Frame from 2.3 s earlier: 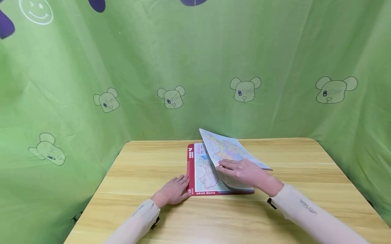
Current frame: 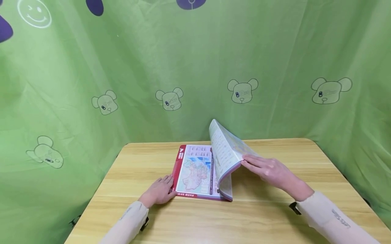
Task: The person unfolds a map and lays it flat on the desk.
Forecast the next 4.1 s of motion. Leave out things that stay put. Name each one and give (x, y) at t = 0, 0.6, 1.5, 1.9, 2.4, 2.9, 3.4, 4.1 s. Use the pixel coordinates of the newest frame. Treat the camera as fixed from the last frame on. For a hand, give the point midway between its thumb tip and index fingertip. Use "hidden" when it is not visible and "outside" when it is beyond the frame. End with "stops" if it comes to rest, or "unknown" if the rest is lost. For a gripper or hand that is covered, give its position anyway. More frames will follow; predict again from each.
colorful folding map: (222, 163) (223, 163) (225, 161) (227, 160) (229, 158) (233, 160) (235, 162) (237, 164)
left hand: (186, 184) (179, 182) (178, 183) unknown
right hand: (256, 163) (262, 164) (270, 168) (272, 168) (276, 171) (280, 175) (285, 177) (284, 181)

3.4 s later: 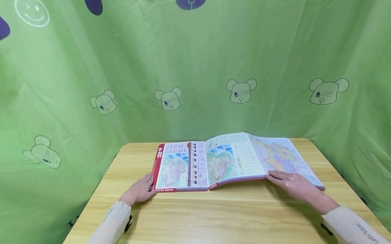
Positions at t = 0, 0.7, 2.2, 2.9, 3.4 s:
right hand: (282, 176) (280, 180) (279, 186) stops

